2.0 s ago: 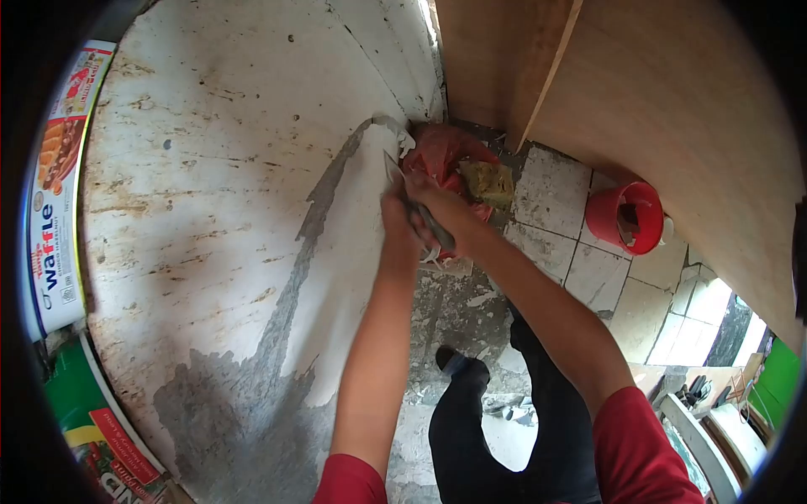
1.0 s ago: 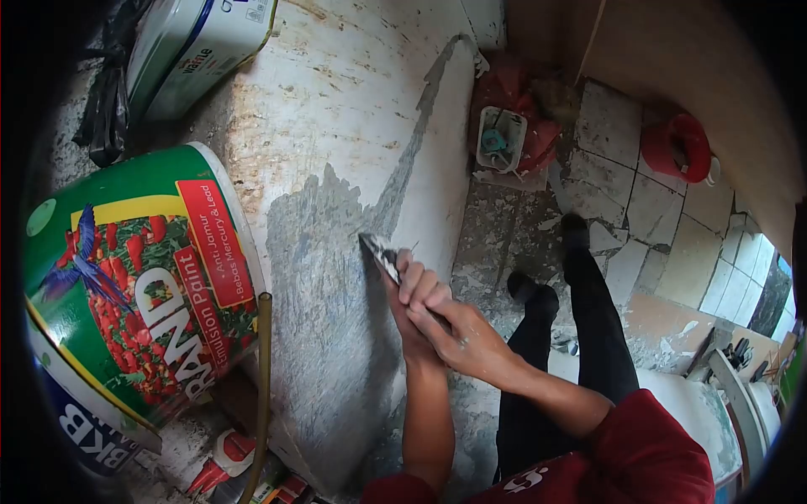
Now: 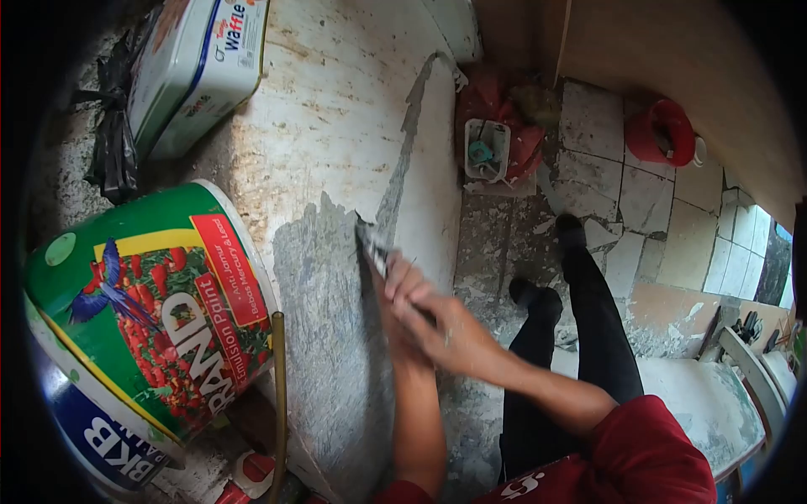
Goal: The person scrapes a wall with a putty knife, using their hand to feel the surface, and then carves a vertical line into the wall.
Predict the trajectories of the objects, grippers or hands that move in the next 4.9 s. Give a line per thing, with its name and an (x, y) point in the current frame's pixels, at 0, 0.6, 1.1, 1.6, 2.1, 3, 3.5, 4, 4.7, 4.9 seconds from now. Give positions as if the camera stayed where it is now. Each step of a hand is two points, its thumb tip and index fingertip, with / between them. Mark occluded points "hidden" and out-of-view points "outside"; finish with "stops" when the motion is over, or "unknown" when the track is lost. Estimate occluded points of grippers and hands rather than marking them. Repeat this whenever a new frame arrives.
metal putty knife: (381, 260) (388, 260) (396, 225) (399, 217) (403, 202) (408, 185) (416, 170) (413, 180) (415, 172) (418, 144)
left hand: (368, 259)/(385, 271) (379, 257)/(393, 267) (383, 226)/(399, 236) (386, 219)/(404, 227) (390, 202)/(404, 224) (393, 182)/(403, 204) (402, 166)/(418, 186) (411, 179)/(415, 194) (408, 176)/(412, 187) (420, 142)/(424, 159)
right hand: (402, 305)/(409, 308) (410, 301)/(416, 305) (415, 265)/(419, 267) (423, 260)/(426, 263) (417, 234)/(421, 242) (422, 204)/(425, 209) (433, 192)/(431, 211) (433, 197)/(428, 191) (436, 177)/(432, 178) (430, 164)/(432, 180)

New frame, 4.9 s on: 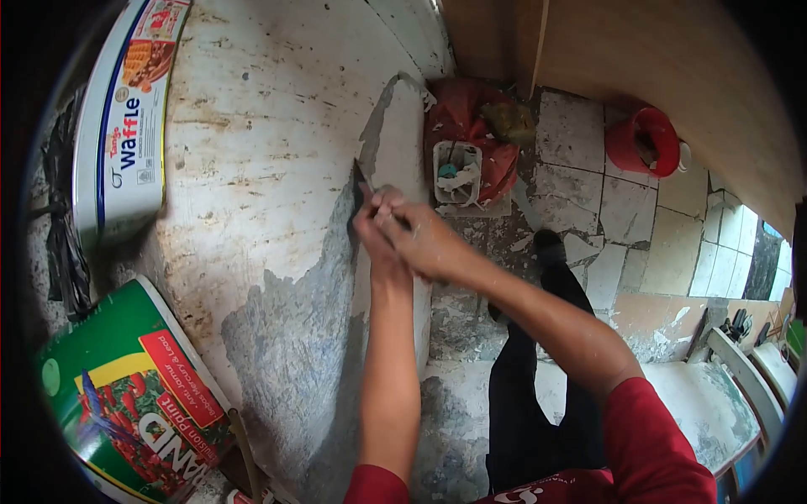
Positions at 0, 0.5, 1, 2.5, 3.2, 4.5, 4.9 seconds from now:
metal putty knife: (369, 193) (361, 216) (351, 230) (348, 238) (358, 190) (384, 124) (392, 119)
left hand: (373, 189)/(378, 207) (350, 211)/(364, 231) (333, 225)/(355, 238) (333, 229)/(348, 257) (357, 183)/(369, 203) (386, 135)/(393, 137) (394, 120)/(397, 122)
right hand: (381, 219)/(386, 232) (376, 241)/(381, 237) (374, 258)/(381, 260) (365, 273)/(363, 254) (376, 206)/(374, 198) (401, 148)/(402, 163) (402, 139)/(400, 139)

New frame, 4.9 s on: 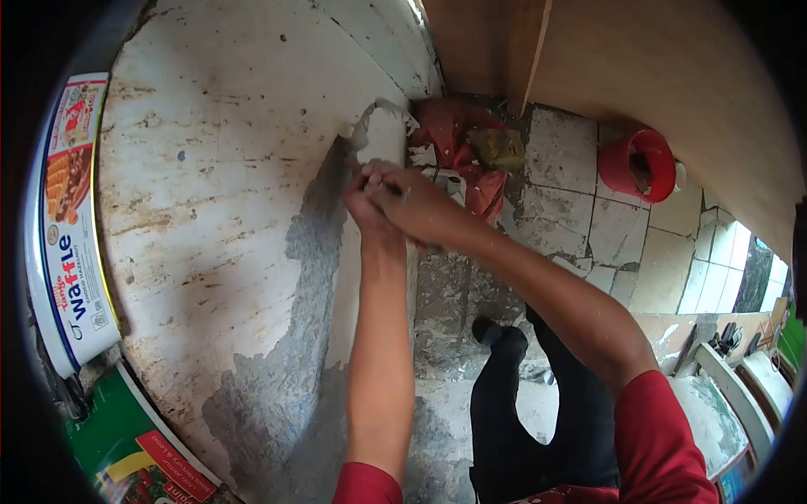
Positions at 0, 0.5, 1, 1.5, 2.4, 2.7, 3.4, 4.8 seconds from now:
metal putty knife: (361, 170) (352, 168) (375, 147) (403, 132) (386, 432) (314, 412) (295, 397) (294, 379)
left hand: (365, 166)/(368, 169) (350, 170)/(357, 171) (361, 134)/(374, 136) (386, 113)/(405, 111) (377, 425)/(390, 428) (296, 398)/(318, 408) (283, 381)/(301, 394) (296, 363)/(300, 372)
right hand: (368, 203)/(368, 197) (367, 192)/(366, 196) (373, 151)/(373, 162) (403, 115)/(399, 126) (414, 461)/(404, 449) (350, 455)/(358, 456) (325, 444)/(337, 454) (328, 432)/(335, 426)

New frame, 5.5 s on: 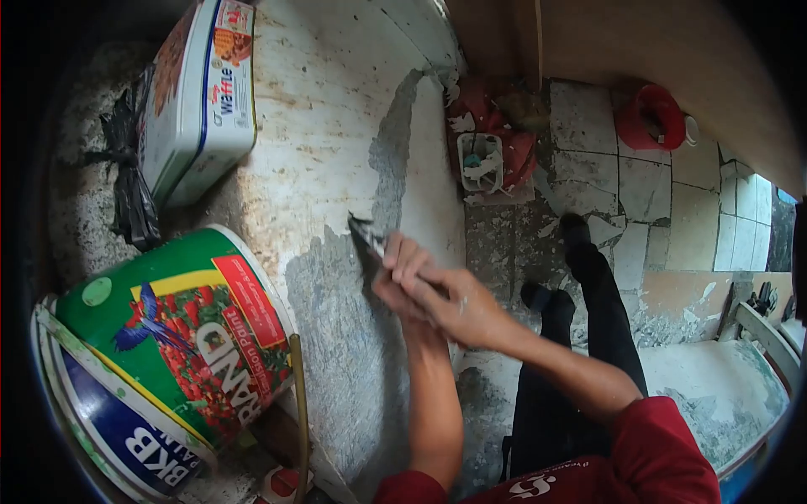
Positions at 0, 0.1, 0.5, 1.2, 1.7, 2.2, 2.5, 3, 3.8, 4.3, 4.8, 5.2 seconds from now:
metal putty knife: (380, 248) (379, 265) (380, 234) (384, 203) (390, 168) (379, 197) (379, 180) (382, 150) (398, 121) (395, 120) (405, 99) (409, 89)
left hand: (395, 259)/(386, 264) (391, 269)/(384, 273) (387, 247)/(387, 257) (388, 213)/(390, 224) (398, 174)/(398, 183) (379, 198)/(379, 211) (381, 184)/(381, 194) (382, 166)/(382, 172) (403, 128)/(405, 132) (395, 127)/(393, 131) (401, 113)/(402, 120) (415, 102)/(414, 104)
right hand: (411, 280)/(411, 288) (410, 291)/(411, 302) (408, 266)/(408, 275) (407, 222)/(409, 247) (412, 188)/(408, 212) (403, 211)/(407, 241) (400, 192)/(406, 225) (394, 163)/(391, 194) (417, 125)/(412, 148) (415, 114)/(411, 141) (414, 104)/(409, 128) (420, 90)/(416, 114)

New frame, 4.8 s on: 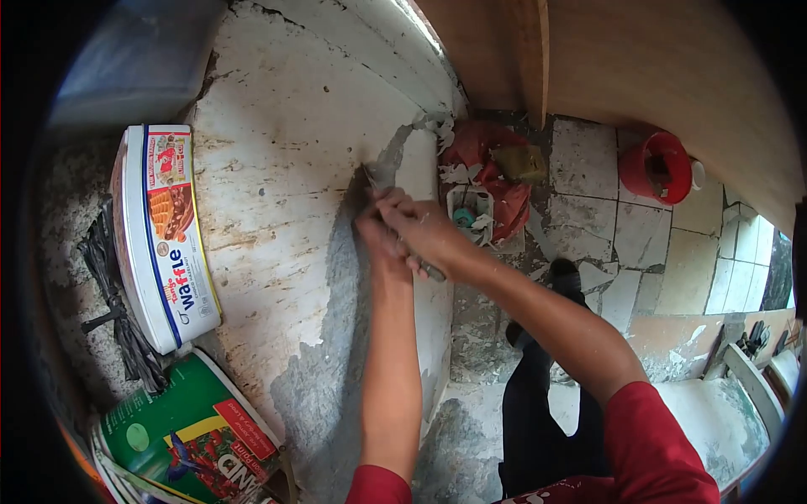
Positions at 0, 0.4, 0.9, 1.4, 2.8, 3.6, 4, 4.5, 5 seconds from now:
metal putty knife: (380, 194) (386, 177) (389, 173) (393, 166) (510, 282) (474, 450) (408, 450) (343, 396) (331, 371)
left hand: (378, 201)/(378, 211) (395, 186)/(393, 190) (391, 175)/(395, 178) (387, 170)/(393, 172) (491, 260)/(502, 257) (444, 426)/(457, 423) (384, 434)/(402, 438) (344, 399)/(345, 388) (338, 377)/(338, 366)
right hand: (384, 217)/(381, 236) (394, 191)/(391, 212) (404, 179)/(401, 198) (406, 166)/(403, 187) (516, 298)/(518, 286) (478, 476)/(488, 479) (432, 477)/(423, 456) (379, 435)/(376, 424) (371, 422)/(368, 413)

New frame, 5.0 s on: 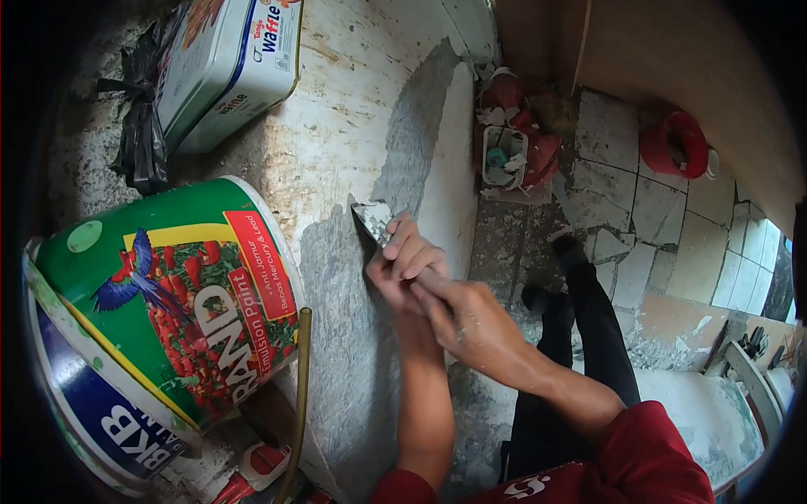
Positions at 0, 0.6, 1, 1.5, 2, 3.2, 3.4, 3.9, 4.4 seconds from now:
metal putty knife: (382, 234) (380, 249) (382, 207) (391, 186) (392, 185) (395, 133) (398, 136) (393, 153) (395, 133)
left hand: (389, 244)/(387, 234) (383, 258)/(381, 252) (381, 211)/(381, 212) (393, 207)/(388, 203) (398, 201)/(387, 201) (405, 150)/(393, 139) (397, 150)/(387, 150) (394, 173)/(379, 169) (400, 146)/(386, 143)
right hand: (426, 305)/(420, 296) (424, 318)/(419, 302) (422, 277)/(417, 269) (428, 249)/(425, 247) (430, 245)/(423, 241) (426, 165)/(421, 162) (427, 186)/(427, 181) (423, 211)/(419, 199) (428, 177)/(423, 165)

